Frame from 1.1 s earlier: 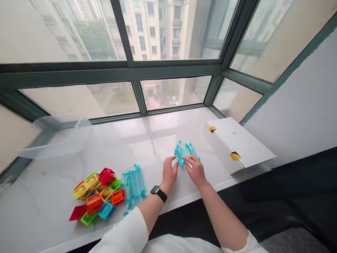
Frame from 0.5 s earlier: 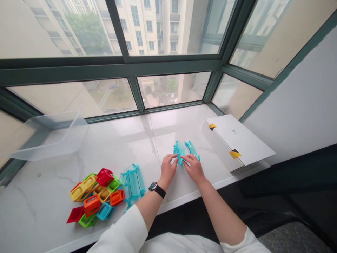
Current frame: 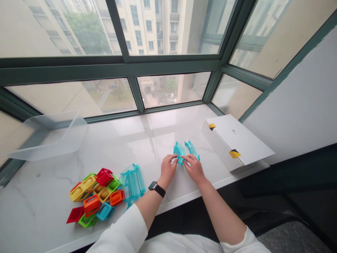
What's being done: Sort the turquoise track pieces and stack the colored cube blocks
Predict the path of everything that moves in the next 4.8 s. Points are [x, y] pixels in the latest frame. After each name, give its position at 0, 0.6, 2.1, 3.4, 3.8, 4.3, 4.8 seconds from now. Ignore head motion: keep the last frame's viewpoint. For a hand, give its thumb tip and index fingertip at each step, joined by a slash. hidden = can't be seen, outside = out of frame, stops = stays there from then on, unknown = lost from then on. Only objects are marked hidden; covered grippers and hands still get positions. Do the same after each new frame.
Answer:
curved turquoise track piece: [124, 176] [124, 176] [124, 176] [118, 173] [124, 179] [138, 193] [139, 201]
left hand: [177, 159]/[179, 157] [177, 158]/[178, 157] [155, 177]/[157, 179] [117, 185]/[111, 175] [115, 198]/[110, 180] [129, 201]/[136, 187] [122, 201]/[134, 200]
right hand: [184, 161]/[180, 156] [185, 161]/[181, 156] [175, 181]/[172, 177] [162, 184]/[160, 184] [160, 177]/[159, 175] [144, 193]/[147, 194] [144, 193]/[154, 202]

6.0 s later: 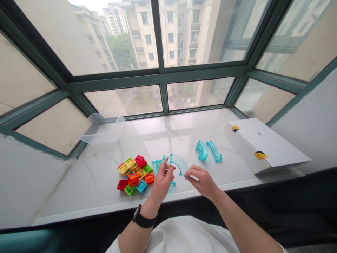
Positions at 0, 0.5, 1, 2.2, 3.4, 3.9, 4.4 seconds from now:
curved turquoise track piece: [180, 163] [188, 157] [204, 147] stops
left hand: [172, 167]/[168, 158] [189, 168]/[180, 155] [205, 158]/[196, 145] [201, 152]/[202, 150] [201, 152]/[202, 151] [201, 152]/[202, 151] [194, 152]/[195, 152]
right hand: [187, 176]/[184, 178] [194, 171]/[190, 170] [211, 161]/[207, 158] [209, 154]/[205, 152] [209, 154]/[205, 151] [209, 154]/[205, 152] [213, 159]/[212, 152]

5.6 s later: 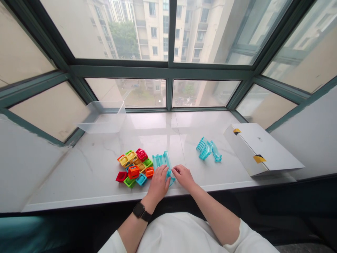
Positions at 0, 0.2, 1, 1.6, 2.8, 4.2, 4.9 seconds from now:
straight turquoise track piece: [167, 162] [167, 163] [180, 158] [173, 156] [183, 166] [190, 154] [189, 153]
left hand: [169, 177]/[170, 168] [168, 178]/[170, 167] [168, 177]/[170, 169] [178, 162]/[178, 160] [185, 173]/[184, 179] [187, 165]/[188, 156] [188, 163]/[189, 159]
right hand: [173, 170]/[172, 172] [171, 171]/[171, 172] [186, 168]/[186, 170] [178, 175]/[177, 176] [188, 155]/[185, 166] [194, 164]/[190, 163] [195, 163]/[190, 160]

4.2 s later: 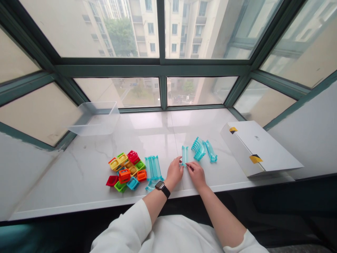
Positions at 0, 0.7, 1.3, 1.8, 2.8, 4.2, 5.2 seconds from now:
left hand: [182, 166]/[182, 157] [182, 164]/[184, 160] [181, 162]/[183, 158] [181, 162]/[183, 157] [181, 162]/[183, 157] [157, 185]/[159, 176] [153, 176]/[155, 176]
right hand: [188, 165]/[185, 164] [189, 164]/[185, 161] [188, 163]/[185, 160] [189, 165]/[185, 159] [189, 165]/[185, 160] [163, 178]/[158, 177] [164, 177]/[159, 172]

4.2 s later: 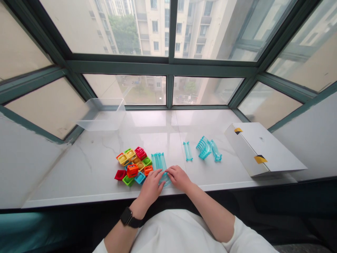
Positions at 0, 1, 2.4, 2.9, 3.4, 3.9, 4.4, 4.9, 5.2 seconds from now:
straight turquoise track piece: [160, 162] [162, 162] [175, 164] [173, 174] [175, 179] [187, 173] [184, 158] [189, 150] [188, 149]
left hand: [163, 181]/[166, 172] [160, 171]/[162, 172] [174, 171]/[174, 173] [173, 166]/[173, 177] [173, 164]/[175, 178] [187, 182]/[187, 174] [185, 167]/[183, 162] [189, 161]/[189, 158] [186, 159]/[187, 158]
right hand: [169, 174]/[164, 173] [170, 173]/[166, 168] [181, 162]/[180, 152] [174, 173]/[173, 159] [179, 169]/[176, 160] [189, 159]/[187, 157] [188, 173]/[184, 169] [194, 161]/[191, 158] [193, 159]/[190, 155]

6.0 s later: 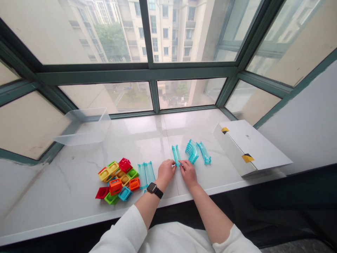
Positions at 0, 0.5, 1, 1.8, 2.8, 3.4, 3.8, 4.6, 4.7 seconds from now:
straight turquoise track piece: [150, 173] [150, 173] [150, 173] [150, 173] [150, 173] [150, 173] [149, 175] [156, 165] [156, 164]
left hand: [175, 166]/[175, 165] [175, 166]/[175, 165] [175, 166]/[175, 166] [174, 166]/[175, 166] [167, 166]/[167, 165] [151, 193]/[154, 188] [150, 195]/[154, 189] [150, 194]/[154, 190] [150, 192]/[154, 189]
right hand: [182, 165]/[178, 160] [182, 165]/[178, 160] [182, 165]/[178, 161] [181, 165]/[178, 162] [182, 168]/[179, 162] [155, 180]/[151, 179] [157, 180]/[152, 177] [169, 168]/[163, 163] [168, 169]/[163, 163]

